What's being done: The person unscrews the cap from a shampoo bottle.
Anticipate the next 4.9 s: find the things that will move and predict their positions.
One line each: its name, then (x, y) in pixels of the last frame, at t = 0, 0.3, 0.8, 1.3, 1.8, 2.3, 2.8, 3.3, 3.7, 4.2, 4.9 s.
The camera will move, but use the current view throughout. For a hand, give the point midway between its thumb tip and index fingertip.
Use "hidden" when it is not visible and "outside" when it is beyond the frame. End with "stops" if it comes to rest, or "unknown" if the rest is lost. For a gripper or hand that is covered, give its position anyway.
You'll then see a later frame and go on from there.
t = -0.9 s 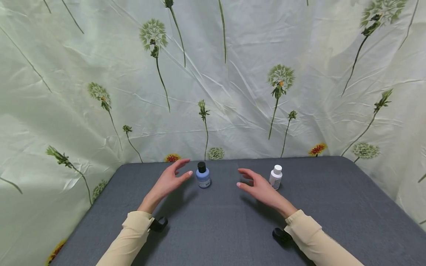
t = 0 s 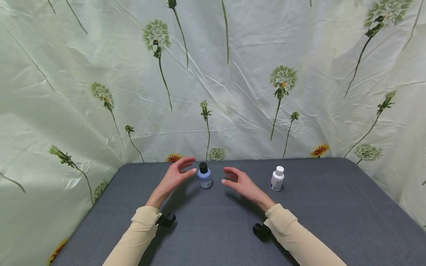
blue shampoo bottle: (205, 180) (205, 180) (205, 180) (205, 180) (205, 179) (205, 180) (206, 181) (208, 182) (211, 182) (218, 183) (227, 190)
black bottle cap: (203, 168) (203, 168) (203, 168) (203, 168) (203, 167) (204, 168) (204, 168) (206, 169) (209, 169) (213, 171) (220, 178)
left hand: (193, 165) (194, 165) (199, 163) (202, 166) (202, 166) (202, 167) (202, 167) (204, 167) (206, 168) (211, 170) (218, 177)
right hand: (221, 175) (217, 175) (213, 175) (206, 175) (203, 176) (203, 178) (203, 179) (207, 179) (209, 179) (216, 182) (225, 189)

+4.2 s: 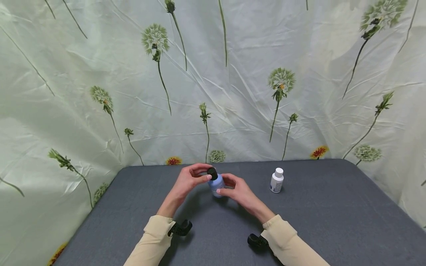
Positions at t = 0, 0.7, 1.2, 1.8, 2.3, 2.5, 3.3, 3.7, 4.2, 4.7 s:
blue shampoo bottle: (217, 185) (226, 192) (234, 200) (237, 206) (236, 208) (237, 208) (238, 209) (238, 209) (237, 204) (234, 204)
black bottle cap: (212, 173) (219, 180) (225, 186) (228, 193) (227, 196) (227, 196) (228, 198) (229, 197) (226, 192) (225, 191)
left hand: (210, 172) (217, 179) (223, 185) (226, 193) (225, 195) (226, 195) (230, 197) (230, 198) (226, 193) (227, 189)
right hand: (215, 184) (224, 191) (230, 198) (233, 205) (232, 207) (232, 206) (234, 208) (234, 208) (232, 204) (231, 202)

